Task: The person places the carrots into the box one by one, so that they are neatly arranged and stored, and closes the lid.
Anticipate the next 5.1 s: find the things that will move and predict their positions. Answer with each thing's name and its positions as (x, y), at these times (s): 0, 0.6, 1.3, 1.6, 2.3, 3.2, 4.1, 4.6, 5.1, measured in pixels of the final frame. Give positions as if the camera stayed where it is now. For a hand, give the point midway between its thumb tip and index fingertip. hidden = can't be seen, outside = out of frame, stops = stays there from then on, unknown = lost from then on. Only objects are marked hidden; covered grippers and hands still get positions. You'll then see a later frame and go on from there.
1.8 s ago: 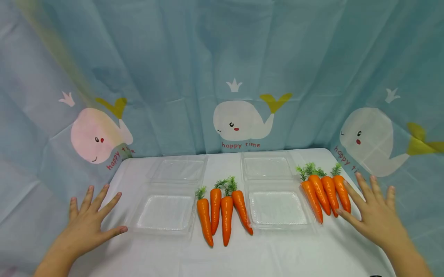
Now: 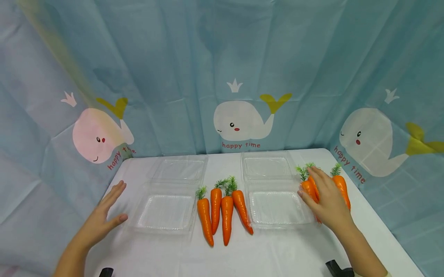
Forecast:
left hand: (122, 200) (125, 198) (129, 202) (131, 204) (132, 210) (132, 212) (131, 211) stops
right hand: (300, 181) (280, 182) (251, 187) (239, 190) (213, 198) (201, 204) (195, 207) (191, 207) (188, 208)

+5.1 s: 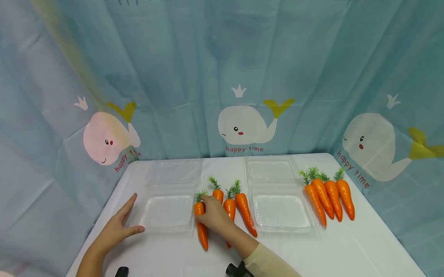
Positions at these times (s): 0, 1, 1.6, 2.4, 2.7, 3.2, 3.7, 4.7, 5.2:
orange toy carrot: (201, 223) (207, 220) (208, 208) (193, 195) (182, 193) (171, 195) (168, 205) (165, 211) (163, 215)
right hand: (193, 209) (199, 205) (200, 194) (182, 183) (171, 182) (159, 184) (154, 196) (149, 207) (147, 212)

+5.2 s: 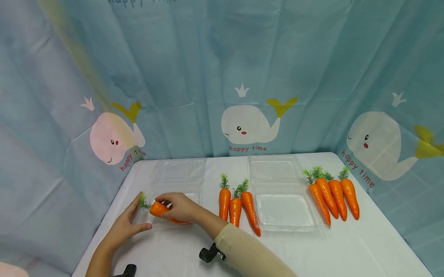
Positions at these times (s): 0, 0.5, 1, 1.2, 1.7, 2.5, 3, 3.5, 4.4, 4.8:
right hand: (152, 210) (151, 216) (152, 219) (153, 220) (155, 220) (165, 206) (189, 193) (207, 187) (208, 191) (208, 191)

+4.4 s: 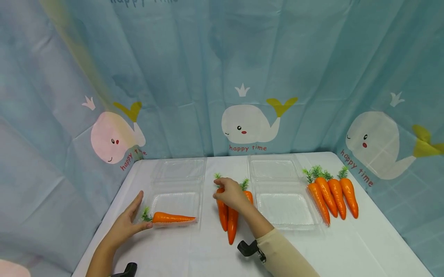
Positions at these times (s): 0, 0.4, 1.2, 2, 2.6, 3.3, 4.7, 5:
orange toy carrot: (222, 208) (221, 208) (218, 210) (218, 208) (216, 201) (211, 190) (181, 189) (180, 191)
right hand: (209, 190) (209, 190) (206, 194) (206, 193) (206, 184) (201, 174) (169, 174) (167, 178)

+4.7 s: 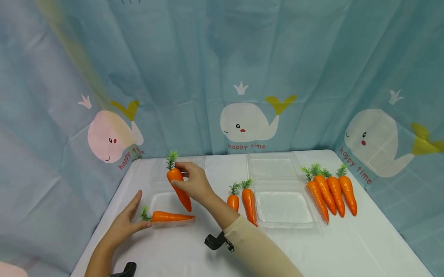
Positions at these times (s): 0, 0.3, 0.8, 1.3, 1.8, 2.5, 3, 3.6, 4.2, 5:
orange toy carrot: (180, 189) (178, 190) (178, 196) (176, 201) (174, 203) (173, 207) stops
right hand: (168, 174) (166, 177) (163, 186) (161, 193) (156, 198) (154, 204) (155, 206) (155, 206) (161, 201) (193, 192)

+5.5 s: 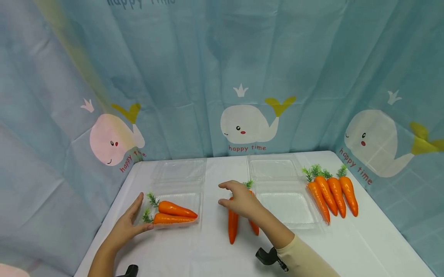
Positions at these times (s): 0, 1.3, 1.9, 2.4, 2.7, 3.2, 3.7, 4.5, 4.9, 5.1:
orange toy carrot: (233, 219) (231, 217) (230, 217) (226, 221) (225, 221) (225, 219) (224, 210) (205, 196) (192, 195) (187, 194)
right hand: (214, 195) (219, 198) (220, 198) (216, 206) (215, 210) (215, 211) (212, 202) (192, 192) (180, 192) (174, 192)

